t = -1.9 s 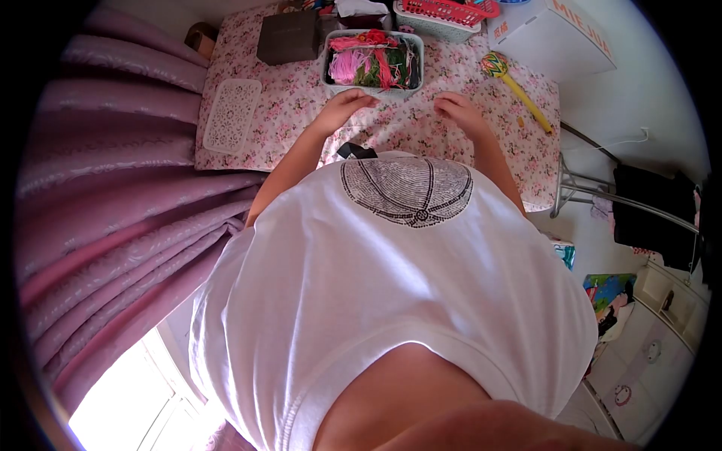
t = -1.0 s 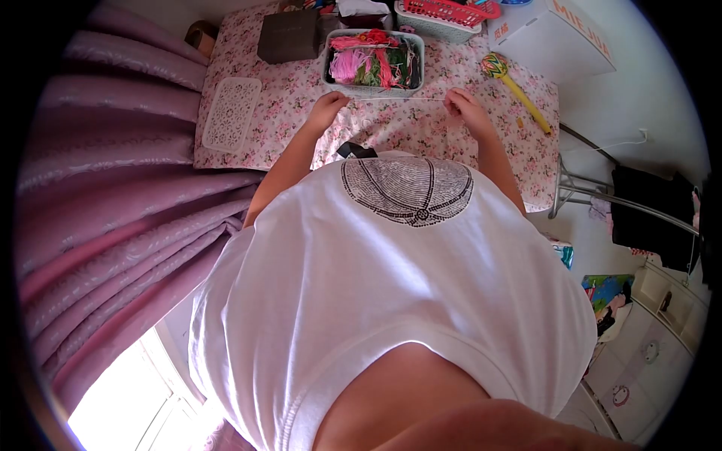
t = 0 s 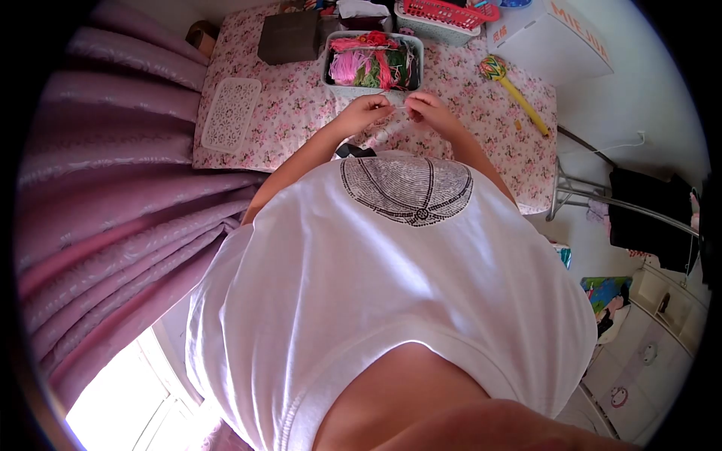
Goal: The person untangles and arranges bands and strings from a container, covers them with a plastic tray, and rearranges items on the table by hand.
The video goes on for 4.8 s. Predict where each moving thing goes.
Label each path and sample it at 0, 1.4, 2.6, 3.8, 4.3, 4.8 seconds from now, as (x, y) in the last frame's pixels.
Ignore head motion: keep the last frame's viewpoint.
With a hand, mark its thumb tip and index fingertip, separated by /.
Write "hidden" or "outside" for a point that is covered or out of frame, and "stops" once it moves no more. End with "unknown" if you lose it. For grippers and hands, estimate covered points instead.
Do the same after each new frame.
thin pale pink string: (399, 106) (399, 95) (390, 90) (392, 92) (397, 90) (415, 92)
left hand: (390, 111)/(389, 115) (372, 95)/(373, 100) (374, 81)/(369, 88) (388, 84)/(392, 88) (395, 93)/(396, 99) (368, 102)/(369, 106)
right hand: (409, 100)/(408, 109) (430, 98)/(430, 96) (406, 94)/(401, 90) (399, 98)/(397, 94) (403, 95)/(404, 92) (462, 88)/(468, 89)

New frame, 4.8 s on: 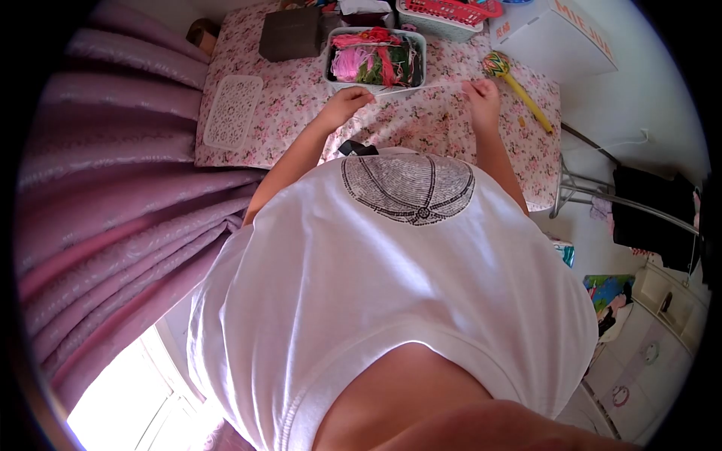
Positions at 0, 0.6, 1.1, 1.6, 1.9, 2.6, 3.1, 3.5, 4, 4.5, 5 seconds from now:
thin pale pink string: (417, 88) (403, 104) (403, 95) (400, 87) (406, 78) (384, 96) (385, 104) (376, 110) (398, 108) (403, 97) (408, 93)
left hand: (371, 99)/(372, 103) (397, 109)/(398, 106) (387, 96)/(388, 103) (377, 66)/(387, 71) (398, 74)/(409, 79) (328, 82)/(333, 86) (322, 98)/(327, 99) (330, 104)/(329, 106) (392, 107)/(395, 104) (396, 97)/(400, 101) (390, 93)/(392, 92)
right hand: (465, 85)/(471, 85) (402, 113)/(399, 112) (418, 103)/(419, 90) (420, 118)/(424, 111) (397, 117)/(403, 89) (429, 103)/(430, 113) (442, 105)/(441, 108) (422, 126)/(424, 120) (403, 111)/(405, 111) (413, 108)/(417, 86) (430, 97)/(425, 102)

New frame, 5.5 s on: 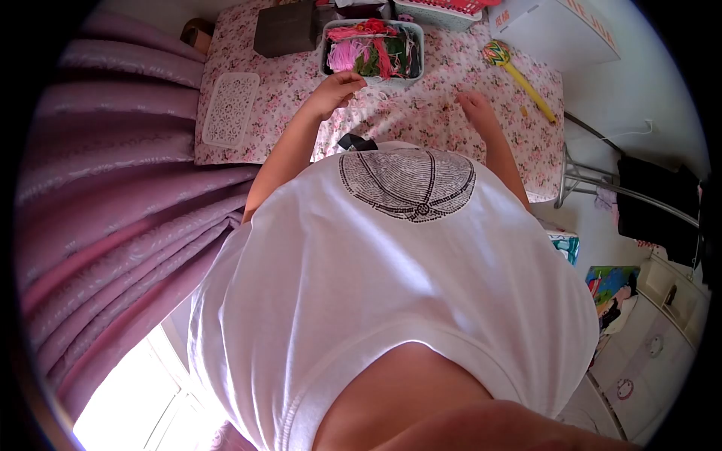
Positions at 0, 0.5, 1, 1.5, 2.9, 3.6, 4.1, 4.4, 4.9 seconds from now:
thin pale pink string: (406, 90) (393, 85) (395, 98) (384, 91) (393, 97) (388, 95) (401, 96) (400, 90) (405, 85)
left hand: (364, 83)/(366, 84) (388, 66)/(392, 69) (385, 109)/(381, 101) (382, 82)/(393, 99) (361, 95)/(353, 86) (333, 91)/(332, 92) (406, 102)/(409, 93) (384, 89)/(385, 88) (362, 80)/(366, 82)
right hand: (460, 98)/(456, 102) (394, 114)/(391, 108) (411, 99)/(408, 101) (407, 99)/(405, 102) (435, 105)/(435, 108) (448, 101)/(445, 103) (408, 99)/(407, 101) (417, 95)/(415, 98) (447, 87)/(444, 88)

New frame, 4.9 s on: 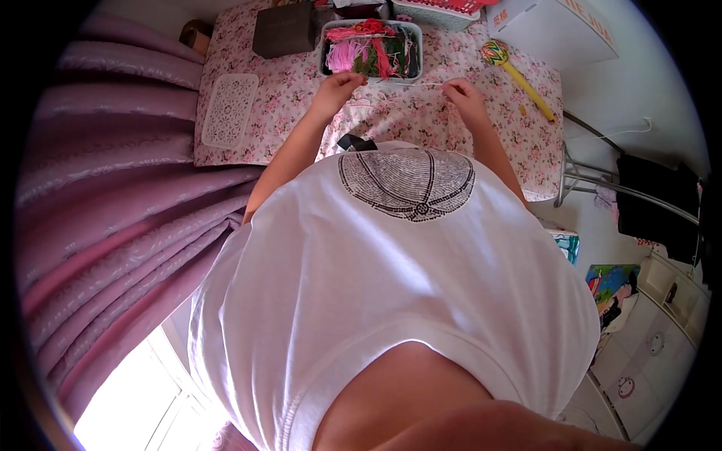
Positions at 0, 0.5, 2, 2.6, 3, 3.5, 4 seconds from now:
thin pale pink string: (404, 85) (389, 91) (401, 88) (405, 88) (407, 89) (413, 96) (402, 80)
left hand: (361, 80)/(365, 82) (353, 56)/(374, 51) (397, 95)/(406, 77) (400, 94)/(396, 96) (394, 96)/(391, 96) (350, 90)/(349, 92) (394, 70)/(405, 76)
right hand: (446, 86)/(443, 87) (424, 99)/(425, 95) (407, 97)/(409, 93) (409, 90)/(407, 83) (421, 88)/(421, 87) (478, 93)/(476, 94) (406, 97)/(408, 72)

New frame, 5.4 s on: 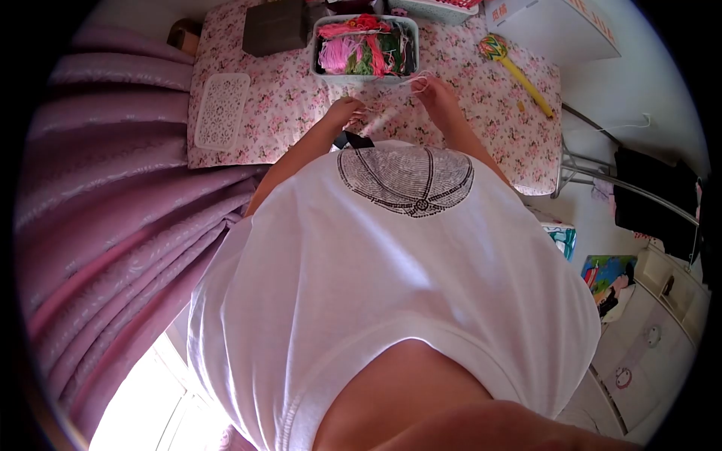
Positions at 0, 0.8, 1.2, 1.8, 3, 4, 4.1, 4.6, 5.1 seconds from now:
left hand: (361, 103)/(364, 106) (360, 101)/(359, 102) (399, 96)/(402, 95) (374, 83)/(376, 86) (340, 86)/(336, 87) (395, 100)/(398, 103) (381, 89)/(383, 89) (296, 91)/(304, 93) (276, 102)/(282, 102)
right hand: (430, 77)/(423, 81) (444, 115)/(449, 112) (412, 102)/(409, 103) (429, 86)/(421, 85) (444, 96)/(451, 104) (391, 103)/(388, 94) (402, 97)/(399, 94) (488, 98)/(478, 96) (506, 111)/(497, 111)

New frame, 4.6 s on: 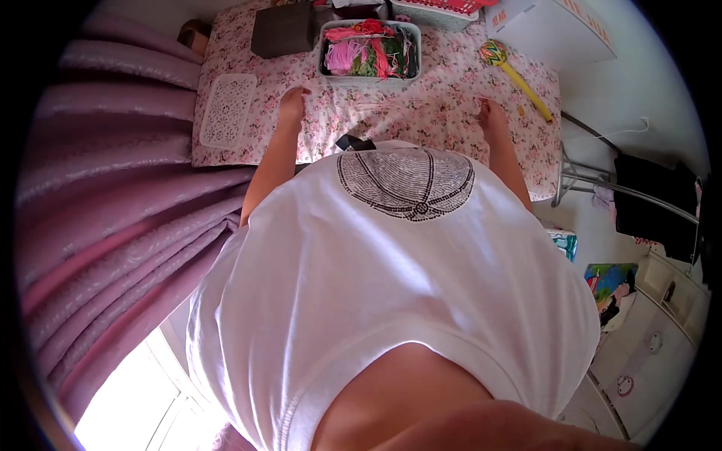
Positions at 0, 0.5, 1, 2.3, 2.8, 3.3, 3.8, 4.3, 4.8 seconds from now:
thin pale pink string: (390, 101) (390, 109) (385, 111) (384, 104) (384, 104) (392, 104) (402, 89) (395, 72) (399, 68)
left hand: (302, 90)/(309, 92) (282, 102)/(288, 102) (303, 106)/(306, 106) (325, 111)/(320, 112) (334, 106)/(329, 105) (364, 100)/(357, 97) (408, 99)/(413, 88) (380, 65)/(386, 78) (383, 53)/(395, 57)
right hand: (488, 100)/(479, 98) (506, 113)/(498, 114) (466, 124)/(469, 119) (434, 102)/(439, 87) (428, 126)/(429, 113) (422, 101)/(423, 98) (409, 91)/(408, 89) (436, 96)/(435, 96) (406, 86)/(398, 85)

